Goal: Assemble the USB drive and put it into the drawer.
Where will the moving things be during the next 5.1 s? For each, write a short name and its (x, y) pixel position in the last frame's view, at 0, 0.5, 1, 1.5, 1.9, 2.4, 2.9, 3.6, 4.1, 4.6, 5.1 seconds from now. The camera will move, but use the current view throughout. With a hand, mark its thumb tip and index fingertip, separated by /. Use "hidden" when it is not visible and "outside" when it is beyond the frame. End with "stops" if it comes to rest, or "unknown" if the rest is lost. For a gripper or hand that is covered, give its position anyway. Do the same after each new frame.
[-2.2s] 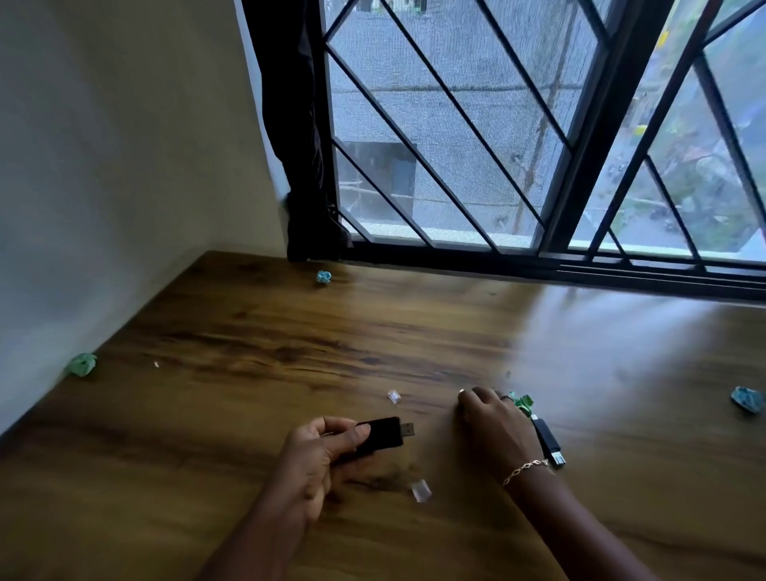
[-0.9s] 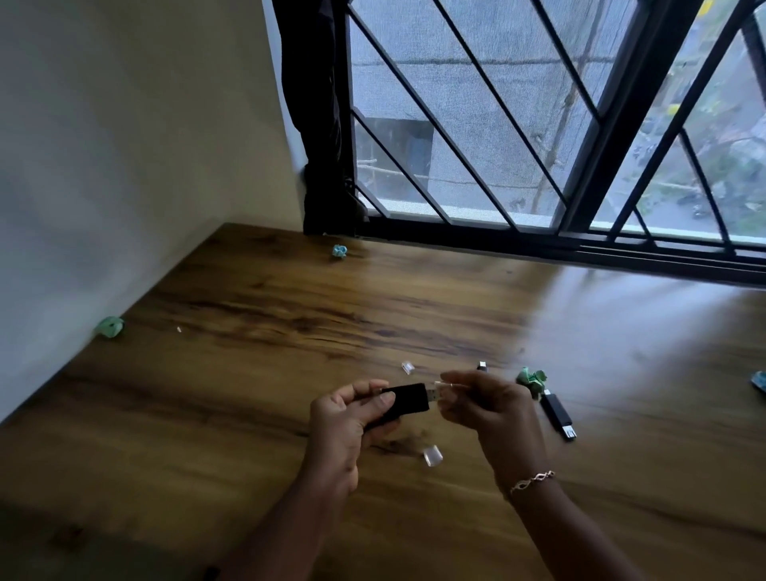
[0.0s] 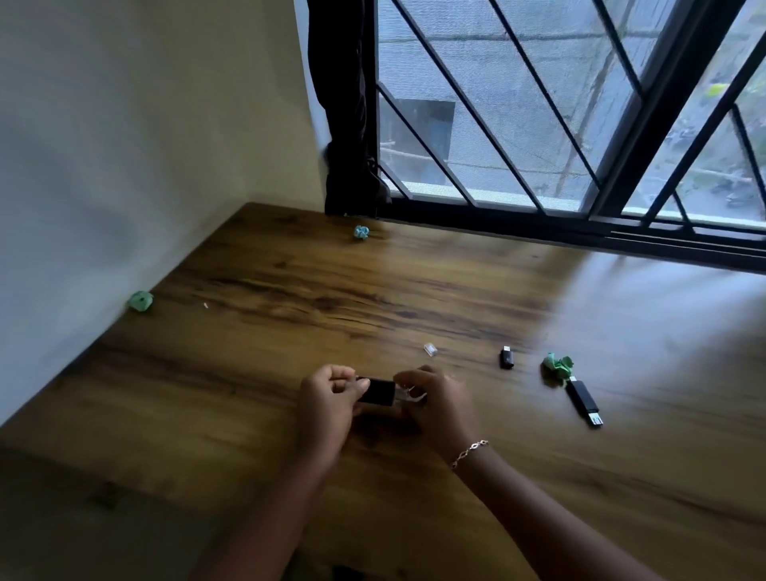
wide black USB drive: (377, 392) (361, 395) (364, 388) stops
slim black USB drive: (584, 400) (584, 400) (580, 391) (549, 417) (499, 416) (481, 423) (466, 404) (456, 401) (458, 397) (460, 398) (465, 393)
clear plastic USB cap: hidden hidden (456, 436) (458, 409) (452, 402) hidden hidden hidden (424, 401) (429, 399) (411, 396)
clear plastic USB cap: (403, 393) (385, 393) (385, 392) (386, 391) (386, 391) (386, 391) (386, 391) hidden hidden hidden hidden
left hand: (359, 379)/(354, 369) (344, 378)/(333, 358) (463, 451)/(453, 418) (463, 422)/(466, 402) (450, 404)/(461, 390) (450, 420)/(460, 415) (442, 412)/(437, 409) (428, 406)/(427, 403) (419, 395)/(431, 390) (425, 392)/(434, 390) (406, 383)/(420, 383)
right hand: (401, 398)/(392, 370) (400, 392)/(394, 367) (570, 397)/(582, 380) (529, 428)/(520, 407) (470, 426)/(473, 412) (465, 435)/(469, 423) (450, 413)/(446, 401) (437, 411)/(442, 398) (441, 407)/(448, 393) (444, 407)/(454, 390) (455, 392)/(462, 377)

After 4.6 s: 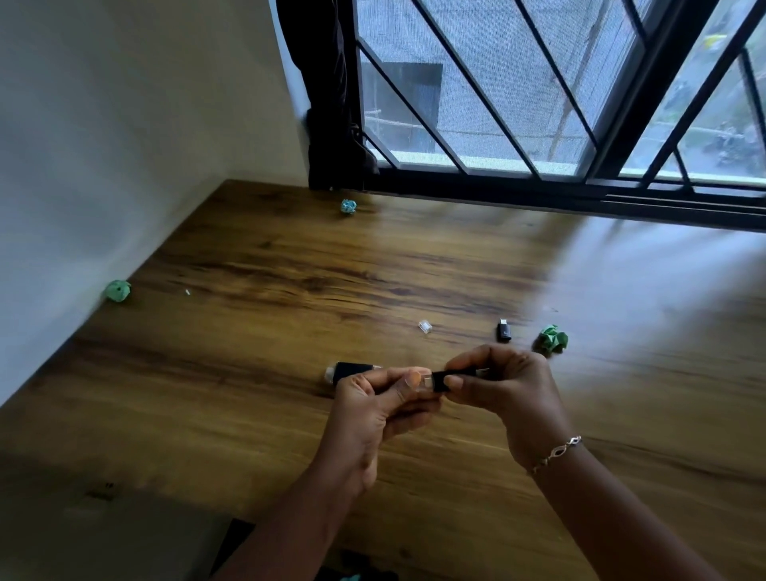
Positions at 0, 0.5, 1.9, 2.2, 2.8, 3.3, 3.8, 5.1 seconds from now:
slim black USB drive: (458, 379) (463, 373) (435, 379) (431, 381) (395, 367) (377, 360) (384, 360) (397, 397)
clear plastic USB cap: (426, 381) (407, 379) (411, 366) (411, 372) hidden hidden hidden hidden
small clear plastic cap: (425, 326) (425, 326) (425, 326) (425, 326) (423, 326) (417, 339) (409, 355) (421, 397)
left hand: (421, 373)/(431, 370) (401, 365)/(416, 363) (401, 359)/(404, 356) (404, 364)/(408, 360) (380, 365)/(382, 358) (360, 365)/(362, 356) (368, 364)/(370, 356) (384, 391)/(388, 383)
right hand: (442, 388)/(451, 369) (453, 372)/(460, 355) (426, 390)/(435, 384) (424, 390)/(432, 386) (431, 322)/(427, 324) (430, 333)/(419, 331) (410, 366)/(408, 351) (435, 376)/(430, 371)

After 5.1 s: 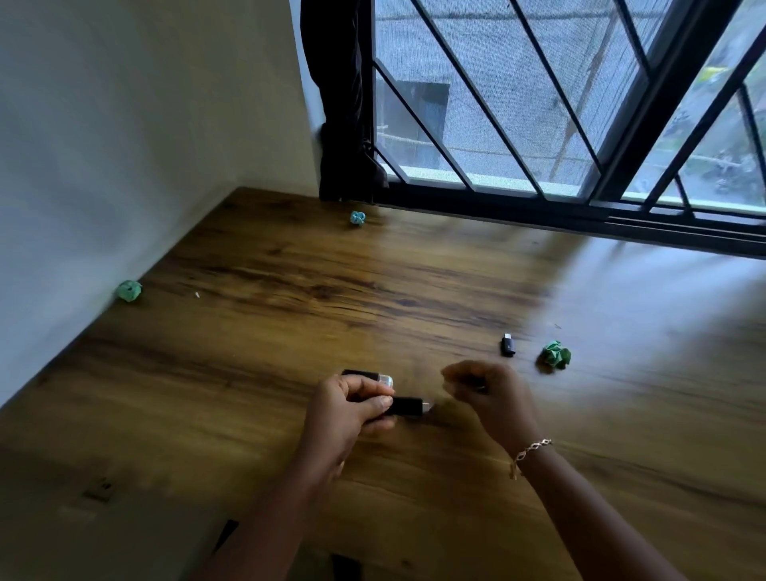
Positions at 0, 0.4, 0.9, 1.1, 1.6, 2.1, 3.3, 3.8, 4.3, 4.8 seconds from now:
slim black USB drive: (403, 406) (394, 398) (374, 391) (383, 393) (403, 399) (404, 397) (406, 396) (392, 398) (312, 412) (279, 403)
small clear plastic cap: (427, 407) (404, 438) (413, 416) (416, 407) (423, 387) (427, 392) (429, 391) (416, 397) (334, 406) (293, 390)
left hand: (391, 400)/(394, 392) (376, 396)/(380, 389) (358, 394)/(360, 387) (367, 397)/(369, 388) (386, 401)/(386, 392) (385, 401)/(387, 391) (388, 401)/(391, 392) (374, 396)/(379, 389) (299, 404)/(304, 396) (261, 402)/(256, 404)
right hand: (441, 387)/(436, 382) (450, 397)/(441, 389) (411, 427)/(395, 425) (418, 410)/(420, 398) (429, 392)/(435, 385) (427, 404)/(423, 386) (425, 404)/(422, 384) (435, 379)/(434, 359) (492, 375)/(479, 352) (369, 472)/(364, 452)

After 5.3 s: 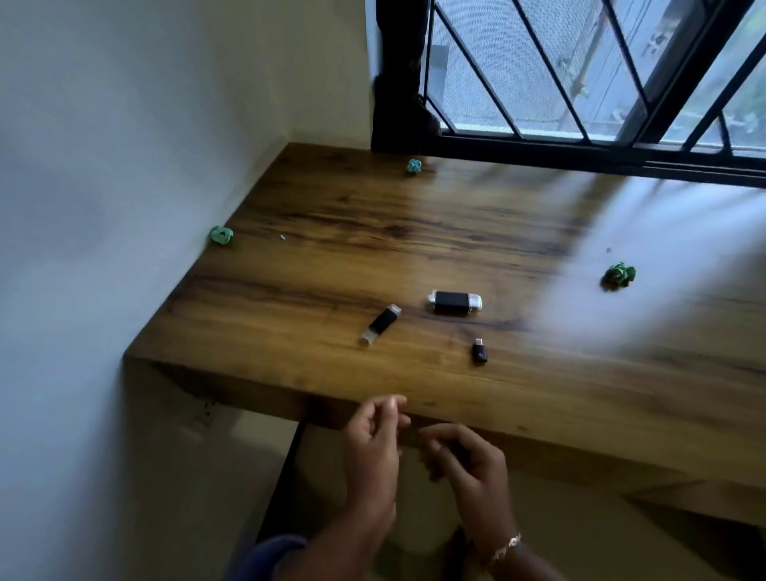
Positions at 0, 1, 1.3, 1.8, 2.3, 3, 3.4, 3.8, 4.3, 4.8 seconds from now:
wide black USB drive: (452, 302) (452, 302) (452, 302) (452, 302) (452, 302) (452, 302) (452, 302) (447, 303) (473, 344) outside
slim black USB drive: (382, 323) (382, 323) (382, 323) (382, 323) (382, 323) (382, 323) (380, 326) (388, 315) (421, 369) (470, 560)
wooden desk drawer: (401, 425) (419, 468) (412, 503) (403, 535) (395, 577) (378, 577) stops
left hand: (387, 394)/(403, 396) (303, 474)/(344, 462) (288, 522)/(335, 499) outside/(313, 578) outside (359, 458)/(369, 456) (365, 341)/(356, 326) (387, 316)/(369, 301) (426, 384)/(418, 368) (476, 551)/(480, 529)
right hand: (428, 435)/(417, 435) (420, 531)/(423, 514) outside/(424, 558) outside outside (438, 494)/(432, 467) (465, 337)/(453, 327) (455, 301)/(447, 289) (476, 374)/(453, 349) outside

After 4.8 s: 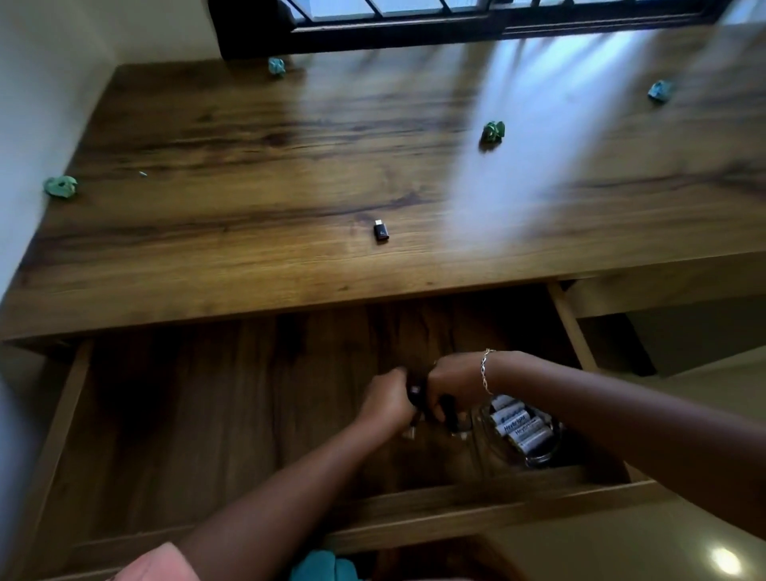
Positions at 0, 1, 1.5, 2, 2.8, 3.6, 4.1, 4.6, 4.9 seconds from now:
wide black USB drive: (450, 413) (469, 446) (457, 447) (457, 447) (457, 447) (457, 447) (457, 447) hidden hidden
slim black USB drive: (414, 405) (450, 450) (449, 447) (449, 447) (449, 447) hidden hidden hidden hidden
small black USB adapter: (381, 231) (381, 231) (377, 230) (402, 295) (442, 396) (411, 439) (411, 439) hidden hidden
wooden desk drawer: (335, 449) (335, 449) (335, 449) (335, 449) (335, 449) (352, 478) (344, 463) (347, 393) (344, 360)
left hand: (417, 396)/(419, 381) (434, 425)/(437, 395) (408, 314)/(398, 308) (383, 288)/(349, 238) (378, 292)/(352, 238) (348, 376)/(337, 310) (321, 394)/(311, 319) (331, 403)/(303, 289) (319, 346)/(314, 264)
right hand: (457, 406)/(441, 415) (453, 420)/(428, 393) (375, 241)/(375, 230) (385, 246)/(373, 239) (441, 390)/(432, 383) (327, 550)/(311, 428) (327, 507)/(305, 379) (319, 405)/(331, 299) (320, 353)/(335, 272)

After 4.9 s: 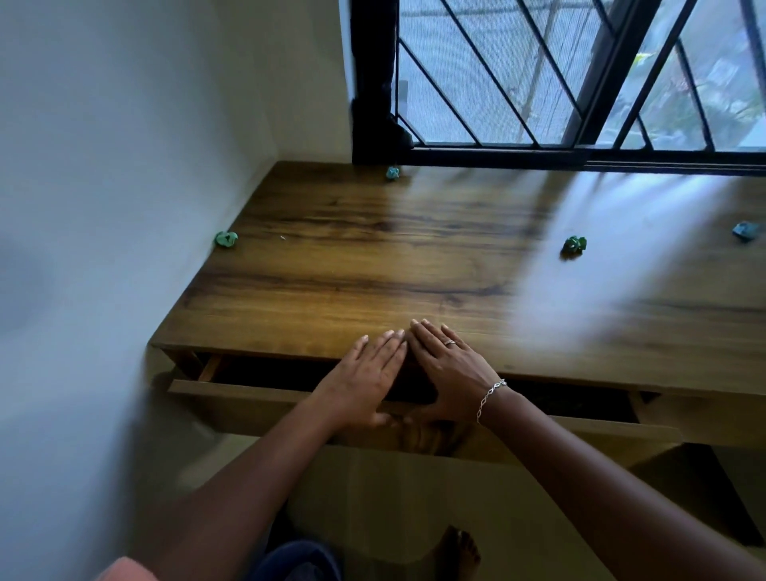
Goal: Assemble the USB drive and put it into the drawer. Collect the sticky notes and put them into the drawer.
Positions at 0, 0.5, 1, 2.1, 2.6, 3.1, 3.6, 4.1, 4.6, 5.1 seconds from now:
wooden desk drawer: (421, 422) (417, 389) (418, 386) (438, 413) hidden hidden hidden hidden hidden hidden
left hand: (397, 405)/(408, 330) (393, 372)/(409, 330) (397, 384)/(408, 342) (669, 563)/(681, 472) outside outside outside outside outside outside
right hand: (400, 411)/(420, 341) (413, 357)/(412, 332) (413, 357)/(409, 334) (648, 558)/(709, 483) outside unknown

